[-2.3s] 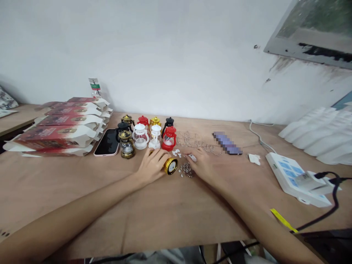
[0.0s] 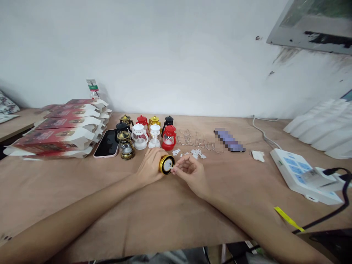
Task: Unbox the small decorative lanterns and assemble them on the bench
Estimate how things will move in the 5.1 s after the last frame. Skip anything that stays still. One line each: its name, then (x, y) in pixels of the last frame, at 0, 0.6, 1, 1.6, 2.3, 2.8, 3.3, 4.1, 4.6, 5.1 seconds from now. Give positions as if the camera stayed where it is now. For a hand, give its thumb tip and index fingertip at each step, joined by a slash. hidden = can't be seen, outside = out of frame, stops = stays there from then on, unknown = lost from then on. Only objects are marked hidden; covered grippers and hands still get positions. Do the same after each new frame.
gold lantern: (162, 163) (163, 161) (163, 162) (164, 163) (164, 164) (164, 163) (164, 164) (162, 163) (170, 166) (169, 167)
left hand: (168, 168)/(169, 156) (167, 164)/(167, 152) (170, 164)/(166, 155) (168, 163)/(167, 156) (169, 163)/(167, 157) (169, 164)/(168, 156) (169, 164)/(168, 157) (163, 162)/(170, 158) (168, 170)/(176, 167) (169, 171)/(177, 168)
right hand: (173, 168)/(178, 165) (176, 164)/(181, 162) (174, 164)/(181, 162) (175, 164)/(181, 165) (175, 165)/(181, 166) (175, 166)/(182, 166) (175, 165)/(183, 166) (174, 165)/(181, 165) (196, 129)/(198, 132) (191, 127)/(195, 126)

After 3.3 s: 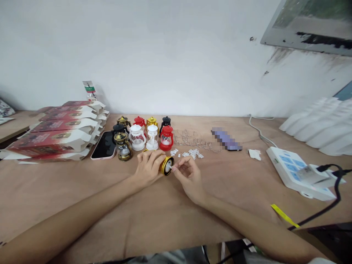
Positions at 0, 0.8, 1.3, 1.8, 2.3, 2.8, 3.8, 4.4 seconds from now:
gold lantern: (162, 164) (160, 164) (167, 167) (167, 168) (153, 167) (143, 161) (148, 165) (151, 168)
thin wire handle: hidden hidden hidden hidden (193, 136) (165, 206) (172, 170) (172, 172)
left hand: (166, 165)/(166, 158) (161, 163)/(168, 159) (166, 171)/(174, 167) (166, 171)/(174, 168) (156, 175)/(149, 161) (139, 162)/(132, 156) (145, 165)/(142, 159) (146, 166)/(144, 160)
right hand: (172, 166)/(180, 167) (171, 166)/(179, 165) (194, 129)/(195, 132) (189, 127)/(192, 126) (193, 132)/(190, 133) (160, 254)/(161, 244) (166, 179)/(170, 162) (164, 180)/(168, 162)

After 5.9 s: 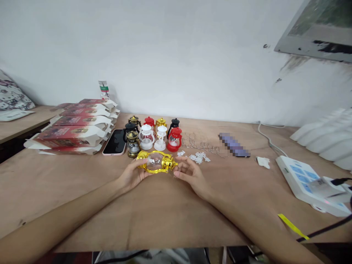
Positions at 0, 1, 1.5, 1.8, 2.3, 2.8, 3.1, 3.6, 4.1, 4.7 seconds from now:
gold lantern: (157, 162) (167, 158) (172, 154) (171, 156) stops
red printed cardboard box: (69, 135) (69, 135) (69, 135) (69, 135) (69, 135) (68, 131) (68, 106) (181, 99) (183, 108) (191, 100)
thin wire handle: (177, 166) (187, 148) hidden hidden hidden hidden hidden hidden hidden hidden
left hand: (150, 160)/(156, 152) (167, 170)/(161, 161) unknown
right hand: (174, 172)/(176, 160) (190, 137)/(198, 130) (174, 161)/(169, 167) (170, 172)/(169, 173) (172, 184)/(167, 183) (174, 188)/(167, 189) (169, 161)/(165, 154) (191, 100)/(196, 89) (192, 105)/(187, 108) (202, 106)/(197, 94)

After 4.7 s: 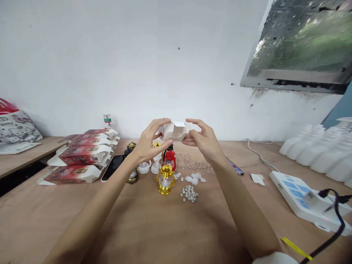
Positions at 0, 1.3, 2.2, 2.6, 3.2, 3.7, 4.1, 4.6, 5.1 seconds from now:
gold lantern: (166, 180) (166, 180) (166, 180) (166, 180) (166, 180) (166, 180) (166, 180) (164, 181) (184, 192)
red printed cardboard box: (176, 132) (172, 134) (163, 139) (162, 142) (162, 144) (158, 125) (149, 135) (157, 131) (170, 149)
left hand: (171, 139)/(173, 123) (174, 140)/(178, 120) (171, 139)/(168, 131) (174, 146)/(171, 133) (175, 149)/(175, 139) (158, 124)/(149, 114) (151, 137)/(147, 107) (156, 144)/(151, 118) (165, 163)/(168, 139)
right hand: (189, 133)/(184, 124) (178, 129)/(184, 136) (177, 131)/(174, 130) (173, 139)/(174, 133) (171, 144)/(171, 128) (165, 147)/(165, 138) (160, 155)/(162, 141) (166, 187)/(159, 178) (197, 193)/(183, 175)

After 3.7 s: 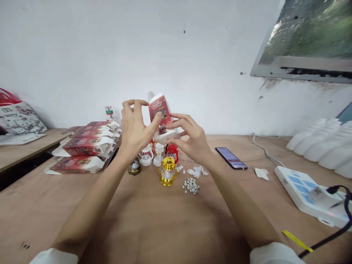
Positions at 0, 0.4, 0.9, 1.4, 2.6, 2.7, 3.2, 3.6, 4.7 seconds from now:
gold lantern: (168, 172) (168, 172) (166, 174) (188, 185) (188, 138) (187, 139) (177, 161) hidden hidden
red printed cardboard box: (160, 116) (151, 126) (159, 123) (173, 141) (178, 150) (179, 150) (176, 173) (173, 175) (171, 177)
left hand: (160, 115)/(151, 105) (153, 129)/(148, 97) (158, 137)/(152, 109) (167, 156)/(171, 132) (179, 163)/(178, 138) (179, 163)/(179, 139) (175, 184)/(170, 149) (171, 190)/(167, 162) (170, 191)/(168, 164)
right hand: (168, 139)/(167, 130) (162, 147)/(164, 134) (167, 179)/(161, 171) (200, 186)/(186, 168) (184, 147)/(185, 133) (185, 148)/(185, 134) (180, 167)/(174, 164) (173, 166)/(173, 171) (170, 175)/(159, 157)

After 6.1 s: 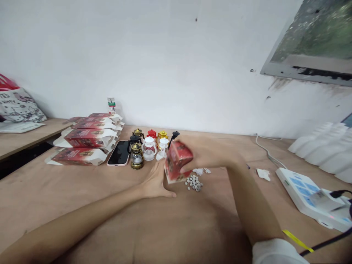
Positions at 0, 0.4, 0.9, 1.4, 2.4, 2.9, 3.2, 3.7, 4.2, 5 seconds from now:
red printed cardboard box: (178, 161) (158, 104) (142, 126) (145, 123) stops
bronze lantern: (136, 156) (136, 156) (136, 156) (136, 157) (183, 147) (177, 178) (176, 177) (181, 179) (186, 179) (194, 169)
left hand: (176, 198)/(173, 159) (177, 200)/(176, 175) (177, 200)/(175, 173) (177, 198)/(175, 174) (184, 190)/(187, 180) unknown
right hand: (180, 170)/(177, 150) (157, 111)/(162, 91) (141, 129)/(142, 118) (124, 153)/(126, 147) (191, 157)/(187, 155) (189, 183)/(183, 171) (188, 185)/(182, 164) (188, 176)/(177, 164) (181, 186)/(177, 167) (187, 175)/(188, 167)

